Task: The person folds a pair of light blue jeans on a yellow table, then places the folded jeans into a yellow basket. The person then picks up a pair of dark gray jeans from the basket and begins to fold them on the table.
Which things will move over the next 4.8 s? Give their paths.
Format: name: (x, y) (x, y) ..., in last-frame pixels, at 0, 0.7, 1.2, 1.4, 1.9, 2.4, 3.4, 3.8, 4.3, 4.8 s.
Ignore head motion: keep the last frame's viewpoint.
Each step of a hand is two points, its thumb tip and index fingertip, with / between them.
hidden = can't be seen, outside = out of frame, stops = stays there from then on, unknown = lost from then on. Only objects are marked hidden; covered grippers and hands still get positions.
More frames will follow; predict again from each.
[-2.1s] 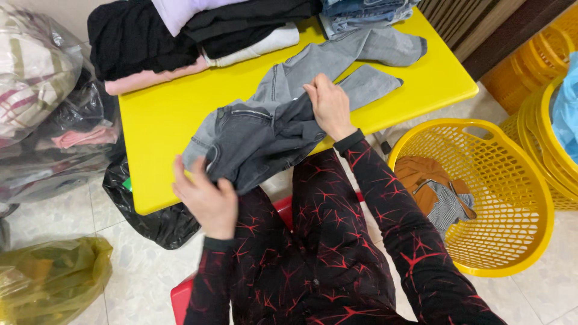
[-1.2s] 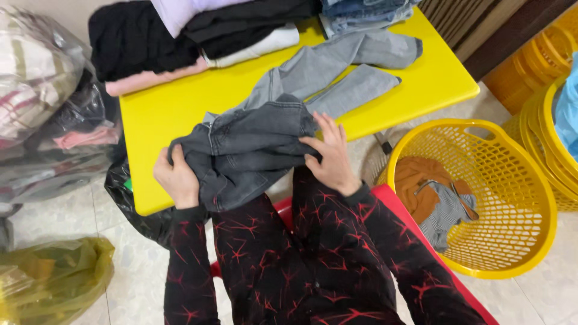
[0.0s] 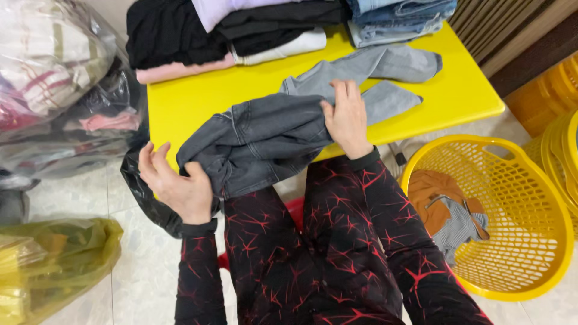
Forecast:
dark gray ripped jeans: (280, 126) (264, 129) (276, 128) (278, 127) (279, 116) (277, 119) (264, 131) (266, 129) (259, 129) (242, 125)
left hand: (186, 164)/(165, 146) (222, 155)/(154, 160) (219, 173)/(208, 159) (192, 170)/(208, 160) (181, 142)/(168, 132) (259, 94)/(247, 91) (243, 160)/(224, 118) (224, 159)/(212, 127) (207, 114)/(202, 110) (195, 119)/(179, 111)
right hand: (322, 103)/(329, 84) (274, 115)/(275, 108) (306, 63)/(302, 75) (328, 47)/(313, 66) (307, 54)/(310, 66) (290, 168)/(289, 153) (298, 110)/(295, 101) (297, 85)/(291, 83) (292, 138)/(302, 92) (267, 139)/(271, 99)

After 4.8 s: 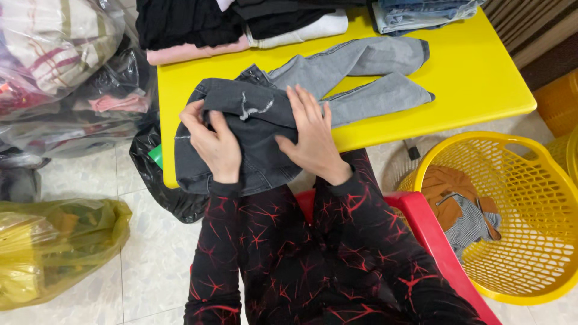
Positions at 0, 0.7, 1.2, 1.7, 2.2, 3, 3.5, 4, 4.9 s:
dark gray ripped jeans: (262, 122) (281, 126) (272, 132) (279, 137) (287, 130) (279, 136) (276, 144) (287, 148) (276, 159)
left hand: (216, 114)/(200, 104) (274, 145)/(258, 118) (210, 112)/(211, 108) (237, 126)/(225, 116) (262, 125)/(246, 114) (275, 159)/(240, 120) (260, 182)/(223, 127) (272, 132)/(271, 127) (250, 152)/(220, 141)
right hand: (286, 137)/(293, 96) (306, 99)/(318, 90) (304, 145)/(311, 117) (305, 103)/(301, 106) (308, 86)/(316, 85) (287, 113)/(290, 110) (308, 140)/(304, 133) (313, 163)/(327, 141) (286, 149)/(287, 141)

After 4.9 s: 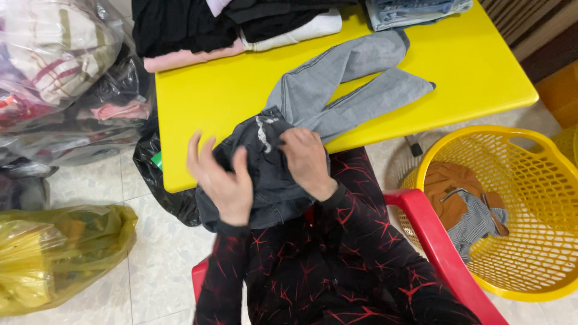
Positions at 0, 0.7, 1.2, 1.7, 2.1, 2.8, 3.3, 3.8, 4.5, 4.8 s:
dark gray ripped jeans: (269, 155) (283, 149) (290, 142) (290, 139) (293, 145) (261, 126) (269, 128) (263, 129) (266, 138) (264, 138)
left hand: (242, 149)/(212, 139) (269, 187)/(239, 146) (278, 181)/(273, 171) (259, 139)/(256, 129) (261, 124)/(263, 127) (161, 110)/(162, 115) (259, 97)/(256, 88) (231, 69)/(220, 72) (193, 77)/(173, 64) (254, 171)/(237, 143)
right hand: (280, 144)/(281, 136) (332, 159)/(327, 155) (294, 100)/(304, 83) (337, 110)/(327, 98) (299, 92)/(303, 84) (320, 82)/(327, 76) (317, 80)/(311, 65) (298, 83)/(300, 81) (320, 91)/(333, 66) (321, 151)/(316, 141)

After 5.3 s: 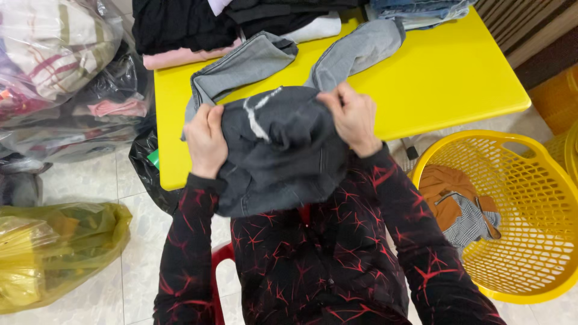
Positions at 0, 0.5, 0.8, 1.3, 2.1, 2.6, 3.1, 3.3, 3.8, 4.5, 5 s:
dark gray ripped jeans: (275, 135) (260, 130) (270, 135) (274, 135) (271, 134) (277, 135) (275, 135) (276, 131) (292, 137) (282, 142) (285, 134)
left hand: (217, 107)/(217, 117) (228, 94)/(219, 93) (280, 155)/(252, 110) (272, 154)/(236, 101) (278, 167)/(278, 165) (257, 119)/(253, 123) (291, 146)/(267, 115) (296, 152)/(250, 109) (287, 139)/(280, 118) (269, 148)/(265, 125) (284, 140)/(276, 134)
right hand: (323, 100)/(333, 102) (283, 142)/(275, 134) (279, 125)/(279, 115) (317, 121)/(319, 114) (294, 89)/(299, 84) (300, 140)/(305, 137) (288, 134)/(290, 131) (309, 118)/(310, 117) (332, 141)/(332, 138) (296, 144)/(299, 134) (294, 152)/(295, 126)

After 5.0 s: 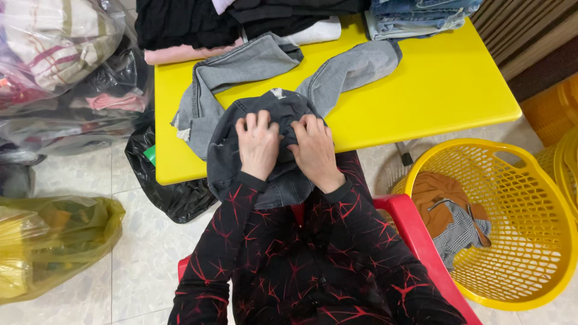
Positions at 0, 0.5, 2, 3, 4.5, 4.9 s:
dark gray ripped jeans: (282, 131) (272, 137) (276, 141) (278, 137) (268, 135) (270, 128)
left hand: (281, 137)/(273, 131) (267, 131)/(261, 127) (253, 118)/(256, 124) (289, 142)/(267, 119) (272, 167)/(271, 164) (282, 145)/(280, 137)
right hand: (290, 148)/(292, 123) (292, 144)/(293, 118) (318, 148)/(323, 145) (320, 133)/(324, 130) (321, 120)/(330, 114) (292, 151)/(301, 149)

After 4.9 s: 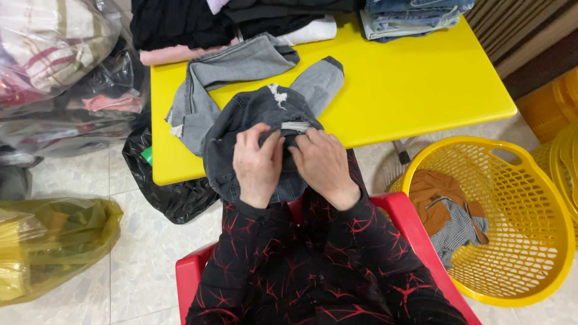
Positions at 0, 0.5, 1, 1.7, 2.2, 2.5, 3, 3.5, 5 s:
dark gray ripped jeans: (266, 122) (272, 133) (270, 132) (273, 132) (276, 120) (286, 131) (282, 133) (286, 122) (269, 141)
left hand: (279, 139)/(276, 131) (288, 159)/(238, 112) (297, 143)/(283, 115) (268, 142)/(257, 122) (304, 140)/(304, 137) (277, 136)/(273, 135) (320, 168)/(266, 129) (305, 137)/(280, 106) (303, 187)/(300, 170)
right hand: (289, 145)/(298, 144) (309, 138)/(309, 132) (297, 132)/(299, 127) (334, 125)/(344, 121) (332, 135)/(338, 131) (339, 132)/(341, 129) (325, 142)/(322, 132) (362, 135)/(367, 138) (335, 156)/(330, 163)

